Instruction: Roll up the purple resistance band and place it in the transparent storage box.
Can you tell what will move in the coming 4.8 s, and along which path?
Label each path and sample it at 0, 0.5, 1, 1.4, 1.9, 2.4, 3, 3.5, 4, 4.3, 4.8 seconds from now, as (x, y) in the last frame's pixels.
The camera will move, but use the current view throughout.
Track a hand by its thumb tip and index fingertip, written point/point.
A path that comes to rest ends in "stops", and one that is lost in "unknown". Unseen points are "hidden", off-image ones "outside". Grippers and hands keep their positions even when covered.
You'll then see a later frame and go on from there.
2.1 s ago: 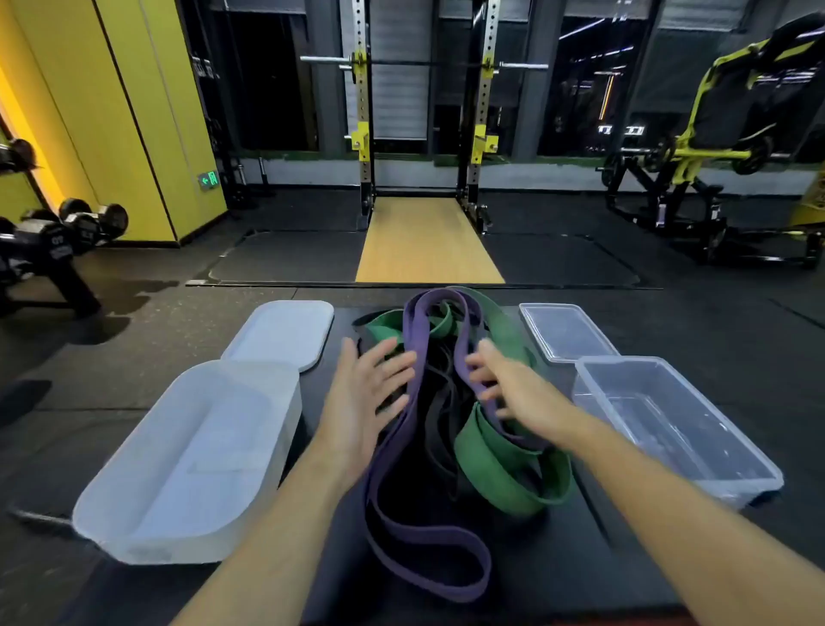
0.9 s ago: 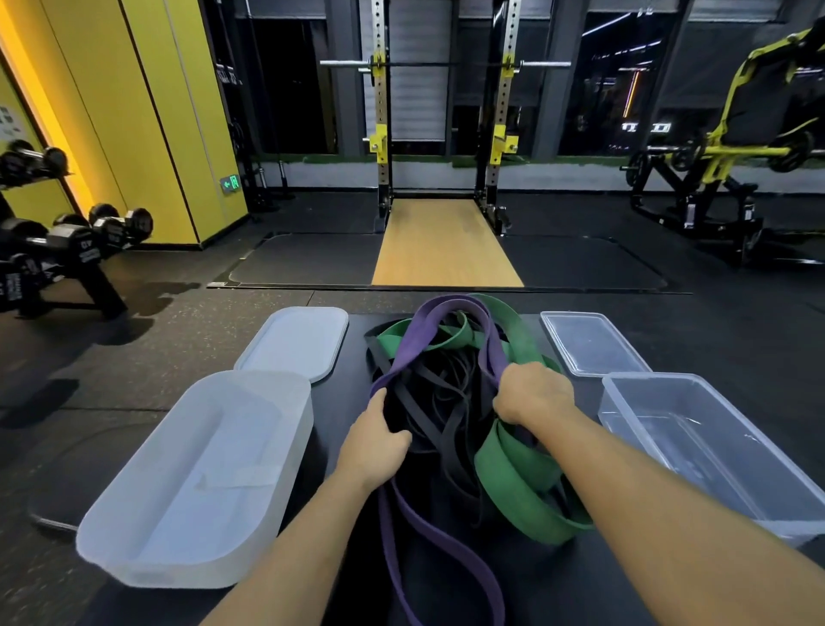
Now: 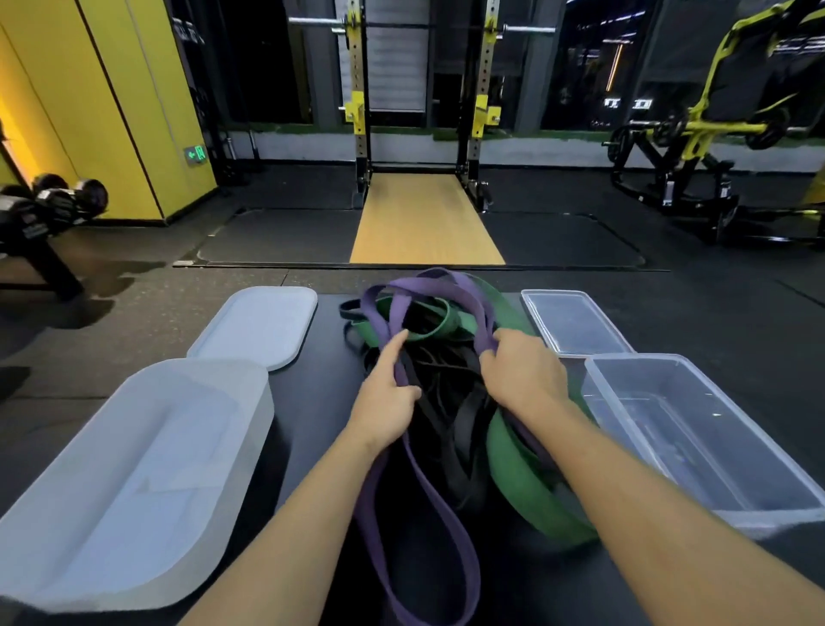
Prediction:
purple resistance band: (402, 364) (326, 347) (328, 367) (331, 368) (353, 357) (332, 359) (343, 346) (428, 349) (409, 387) (418, 377) (421, 366)
green resistance band: (518, 432) (519, 369) (535, 371) stops
tangle of black resistance bands: (451, 407) (451, 407) (440, 412) (441, 414) (439, 402) (428, 405) (427, 401) (454, 408) (447, 408) (459, 414) (457, 412)
left hand: (411, 388)/(410, 329) (335, 402)/(330, 359) (336, 408)/(338, 356) (339, 411)/(342, 358) (378, 374)/(368, 348) (354, 384)/(348, 338) (361, 369)/(335, 317) (432, 333)/(439, 297) (364, 323)/(391, 346) (387, 317)/(391, 313) (441, 331)/(431, 351)
right hand: (494, 348)/(495, 354) (427, 250)/(422, 245) (400, 357)/(405, 346) (399, 369)/(405, 362) (391, 416)/(384, 394) (435, 384)/(420, 385) (418, 376)/(420, 359) (411, 384)/(409, 343) (441, 328)/(439, 343) (433, 339)/(423, 370) (404, 365)/(409, 352)

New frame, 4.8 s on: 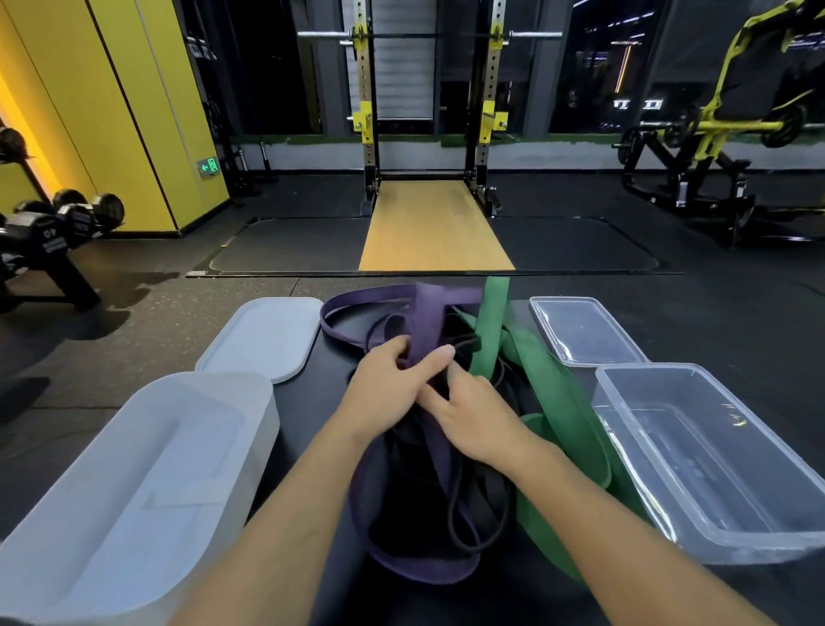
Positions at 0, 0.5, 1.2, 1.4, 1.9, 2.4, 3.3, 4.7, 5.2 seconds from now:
purple resistance band: (428, 381) (346, 347) (353, 352) (375, 367) (348, 374) (317, 379) (342, 408) (338, 426) (329, 420)
green resistance band: (550, 387) (555, 378) (554, 387) (554, 387) (554, 387) (558, 385) (565, 374) (587, 387) (587, 387)
tangle of black resistance bands: (467, 426) (467, 414) (470, 414) (481, 414) (481, 410) (477, 397) (502, 396) (491, 397) (491, 397)
left hand: (448, 344)/(438, 364) (302, 377)/(305, 329) (328, 373)/(327, 336) (395, 384)/(330, 364) (326, 386)/(302, 358) (306, 374)/(288, 353) (334, 450)/(289, 370) (324, 456)/(330, 400) (323, 453)/(341, 414)
right hand: (411, 379)/(416, 364) (494, 385)/(498, 354) (408, 446)/(419, 406) (402, 469)/(372, 436) (449, 426)/(447, 398) (420, 397)/(409, 372) (461, 385)/(470, 396) (365, 389)/(382, 371) (363, 301)/(382, 300)

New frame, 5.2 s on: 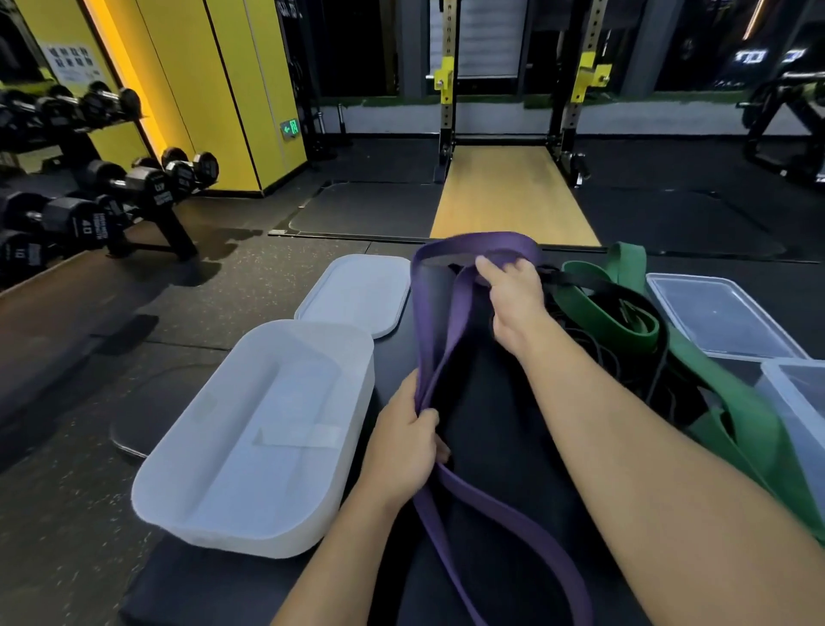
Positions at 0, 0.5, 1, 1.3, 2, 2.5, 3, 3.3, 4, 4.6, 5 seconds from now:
purple resistance band: (429, 381) (442, 404) (466, 434) (464, 447) (482, 428) (532, 432) (522, 413) (527, 417) (491, 386) (515, 383) (477, 388)
left hand: (427, 414)/(449, 377) (444, 436)/(470, 374) (470, 449)/(454, 418) (492, 472)/(459, 442) (490, 499)/(466, 449) (509, 538)/(495, 474) (452, 548)/(503, 496) (463, 560)/(503, 501) (439, 480)/(426, 454) (451, 519)/(474, 510) (456, 524)/(464, 516)
right hand: (470, 260)/(486, 261) (461, 452)/(463, 448) (491, 514)/(475, 511) (506, 511)/(484, 485) (491, 499)/(461, 438) (540, 479)/(558, 480) (530, 515)/(497, 482) (497, 509)/(480, 482) (494, 434)/(473, 411) (544, 448)/(506, 416) (486, 400)/(461, 373)

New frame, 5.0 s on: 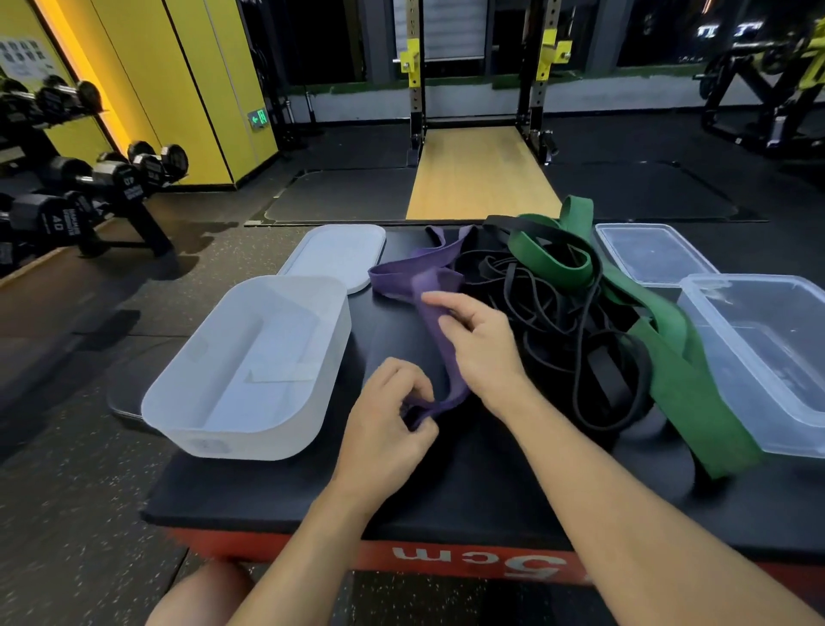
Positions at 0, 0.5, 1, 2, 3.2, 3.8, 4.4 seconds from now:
purple resistance band: (436, 307) (477, 304) (451, 326) (447, 362) (446, 368) (446, 358) (446, 357)
left hand: (424, 419)/(428, 405) (464, 426)/(443, 385) (478, 418)/(470, 395) (451, 488)/(456, 477) (432, 494)/(439, 486) (440, 481)/(449, 468) (438, 453)/(450, 447)
right hand: (446, 321)/(422, 297) (488, 339)/(479, 332) (472, 383)/(457, 376) (453, 487)/(449, 482) (450, 517)/(452, 494) (449, 483)/(439, 460) (450, 468)/(452, 453)

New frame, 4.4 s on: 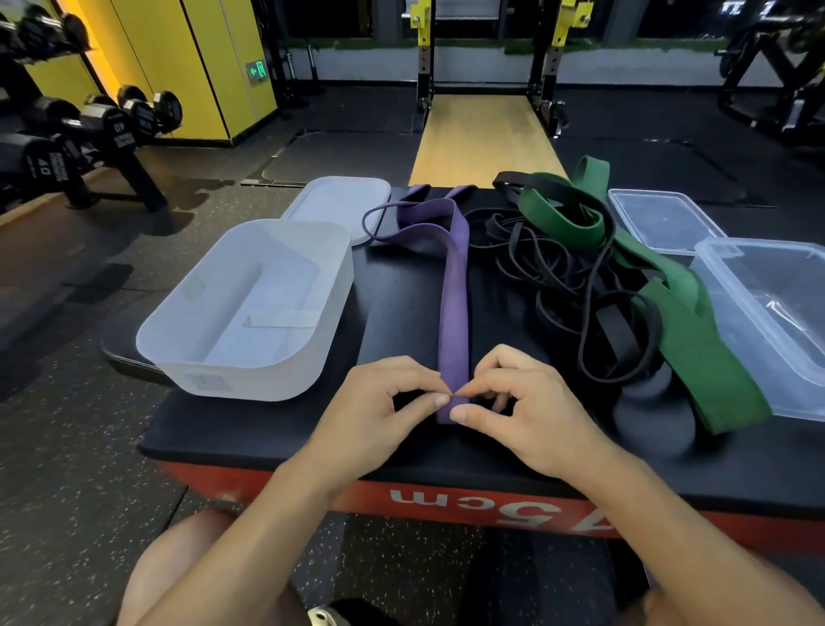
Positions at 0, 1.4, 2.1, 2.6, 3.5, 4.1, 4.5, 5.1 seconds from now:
purple resistance band: (454, 303) (454, 285) (458, 280) (454, 275) (451, 267) (446, 276) (436, 305) (437, 305)
left hand: (442, 398)/(454, 392) (443, 380)/(460, 356) (448, 364)/(464, 349) (447, 347)/(454, 330) (449, 328)/(456, 324) (449, 334)/(452, 332) (454, 367)/(457, 397) (448, 393)/(456, 351)
right hand: (453, 412)/(455, 399) (455, 379)/(460, 369) (462, 344)/(452, 350) (455, 374)/(451, 340) (459, 362)/(456, 316) (464, 361)/(451, 332) (465, 398)/(452, 369) (466, 370)/(461, 353)

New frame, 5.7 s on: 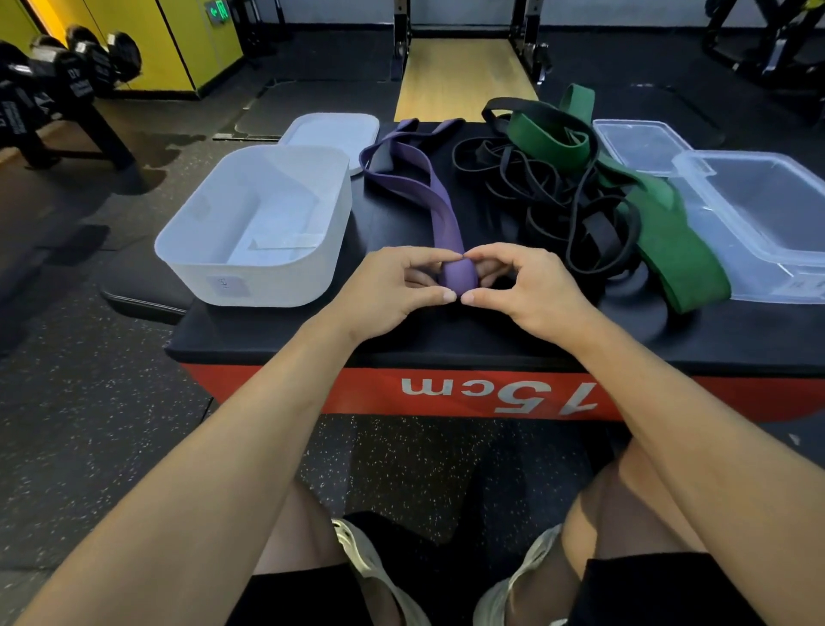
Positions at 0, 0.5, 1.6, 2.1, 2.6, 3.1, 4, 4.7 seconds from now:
left hand: (452, 300)/(460, 257) (451, 292)/(464, 262) (452, 270)/(456, 262) (446, 269)/(454, 262) (447, 257)/(454, 260) (453, 285)/(454, 248) stops
right hand: (462, 303)/(465, 260) (473, 291)/(476, 261) (443, 208)/(451, 196) (440, 214)/(438, 218) (466, 294)/(455, 247) (457, 257)/(464, 246) (426, 255)/(470, 269) (433, 264)/(479, 297)

